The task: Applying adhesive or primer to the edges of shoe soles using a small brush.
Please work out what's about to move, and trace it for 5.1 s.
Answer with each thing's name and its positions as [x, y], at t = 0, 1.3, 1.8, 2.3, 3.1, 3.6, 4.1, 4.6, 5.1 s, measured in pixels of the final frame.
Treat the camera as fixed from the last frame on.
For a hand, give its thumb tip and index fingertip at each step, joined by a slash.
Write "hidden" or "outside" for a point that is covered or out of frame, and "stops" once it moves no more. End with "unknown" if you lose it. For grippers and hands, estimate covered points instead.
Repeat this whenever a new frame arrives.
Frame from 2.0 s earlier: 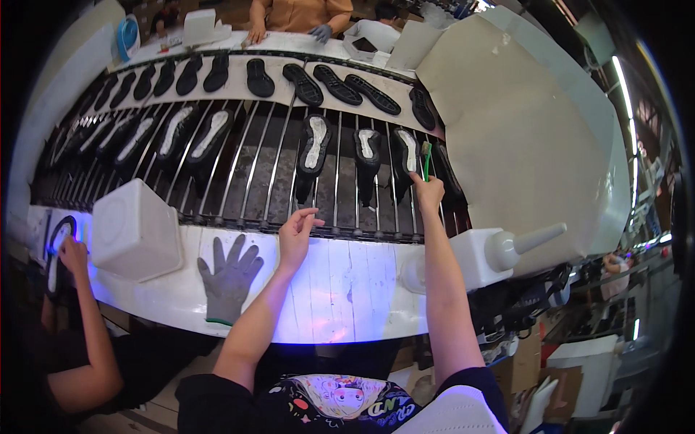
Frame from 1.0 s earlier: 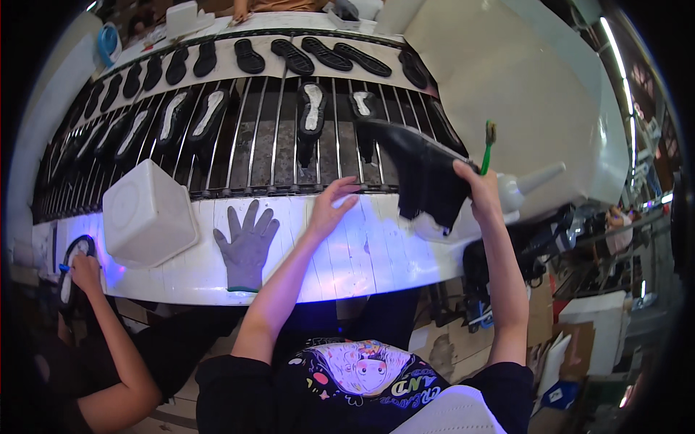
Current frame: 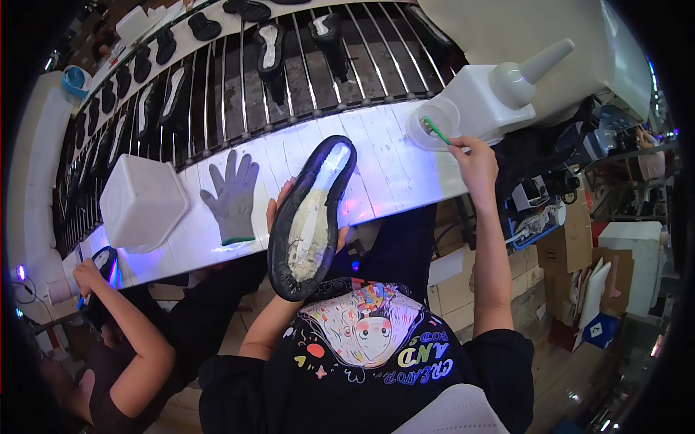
black ankle boot with white underside: [312, 217] [347, 219] [348, 216] [346, 215] [358, 167] [320, 149] [311, 194] [351, 194] [371, 199]
green toothbrush: [441, 135] [383, 170] [386, 189] [387, 241] [378, 175] [441, 131] [449, 138] [409, 192] [402, 137]
left hand: [348, 227]/[320, 186] [374, 228]/[331, 211] [365, 219]/[338, 198] [367, 219]/[340, 175] [340, 211]/[369, 176] [309, 168]/[311, 148] [280, 170]/[323, 173] [323, 163]/[344, 159] [363, 197]/[349, 164]
right hand: [456, 149]/[455, 141] [395, 182]/[398, 179] [398, 199]/[401, 197] [398, 246]/[395, 232] [406, 171]/[405, 160] [453, 141]/[455, 141] [453, 140]/[444, 145] [426, 194]/[424, 182] [415, 147]/[418, 140]

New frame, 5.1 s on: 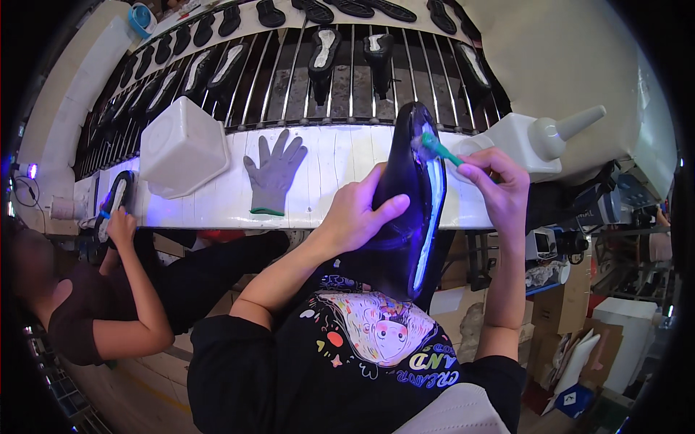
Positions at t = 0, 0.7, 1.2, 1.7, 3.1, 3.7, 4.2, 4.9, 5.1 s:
black ankle boot with white underside: [410, 204] [400, 207] [393, 199] [389, 206] [388, 218] [359, 177] [374, 128] [405, 57] [405, 57]
green toothbrush: [451, 157] [444, 188] [439, 195] [428, 242] [424, 182] [473, 183] [469, 193] stops
left hand: [407, 198]/[396, 170] [394, 185]/[398, 174] [382, 164]/[391, 161] [387, 161]/[399, 173] [401, 171]/[415, 184] [347, 235]/[349, 162] [368, 136]/[376, 135] [394, 138]/[373, 105] [390, 155]/[383, 122]
right hand: [460, 168]/[463, 163] [459, 193]/[464, 183] [455, 207]/[457, 200] [448, 242]/[448, 229] [438, 195]/[439, 188] [466, 200]/[469, 192] [472, 213]/[490, 202] [466, 214]/[481, 201] [415, 198]/[431, 173]

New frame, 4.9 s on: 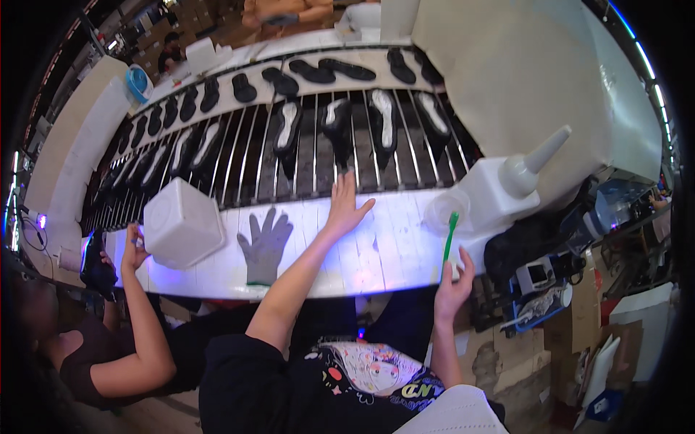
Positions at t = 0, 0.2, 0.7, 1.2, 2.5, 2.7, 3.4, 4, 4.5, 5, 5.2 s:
left hand: [375, 202]/[353, 173] [373, 219]/[363, 189] [385, 232]/[390, 221] [422, 209]/[420, 208] [420, 223]/[419, 218] [405, 199]/[402, 196] [411, 211]/[410, 209] [404, 199]/[403, 199] [409, 250]/[405, 241] [407, 236]/[405, 233] [408, 240]/[407, 236]
right hand: [448, 265]/[461, 250] [396, 258]/[409, 233] [364, 279]/[373, 251] [334, 256]/[337, 226] unknown

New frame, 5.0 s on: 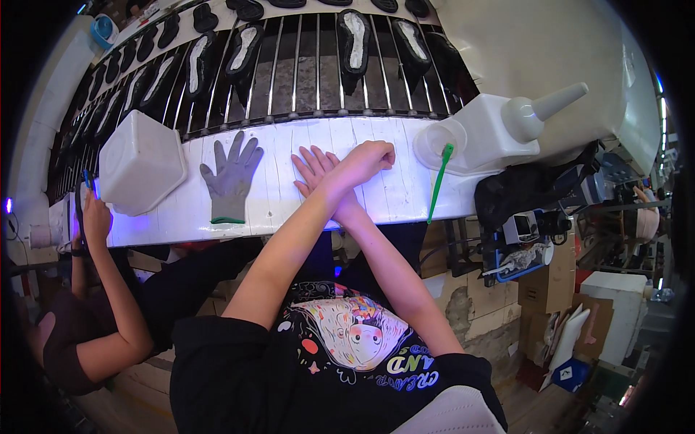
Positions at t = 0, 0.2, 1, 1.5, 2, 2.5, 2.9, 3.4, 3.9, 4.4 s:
left hand: [390, 168]/[388, 164] [391, 172]/[390, 167] [393, 170]/[391, 167] [392, 173]/[389, 169] [394, 163]/[391, 159] [388, 186]/[389, 181] [386, 187]/[385, 182] [403, 128]/[412, 120] [401, 140]/[400, 136] [397, 135]/[400, 129]

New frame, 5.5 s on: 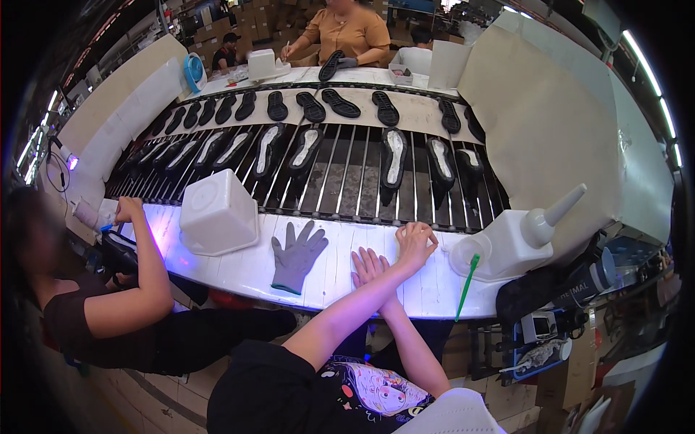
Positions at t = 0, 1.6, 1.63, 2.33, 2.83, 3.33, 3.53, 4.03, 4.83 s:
left hand: [434, 248]/[434, 245] [433, 244]/[436, 239] [434, 244]/[437, 240] [434, 244]/[436, 240] [434, 245]/[436, 242] [435, 240]/[437, 239] [436, 237]/[436, 237] [433, 240]/[433, 237] [445, 254]/[448, 248]

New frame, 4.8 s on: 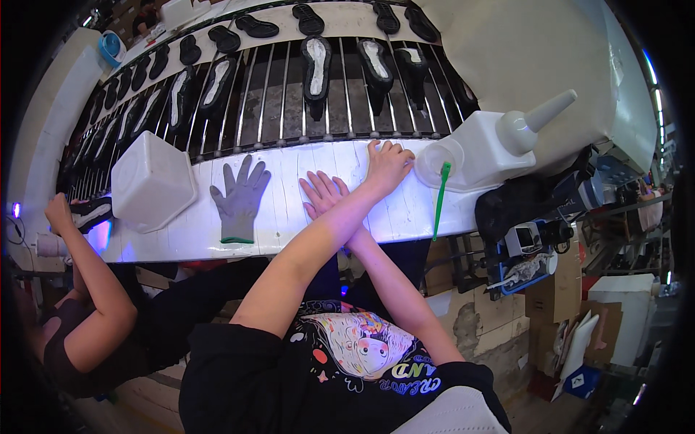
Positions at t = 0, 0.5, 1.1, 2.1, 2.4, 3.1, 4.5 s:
left hand: [410, 166]/[411, 159] [412, 168]/[412, 161] [421, 167]/[418, 166] stops

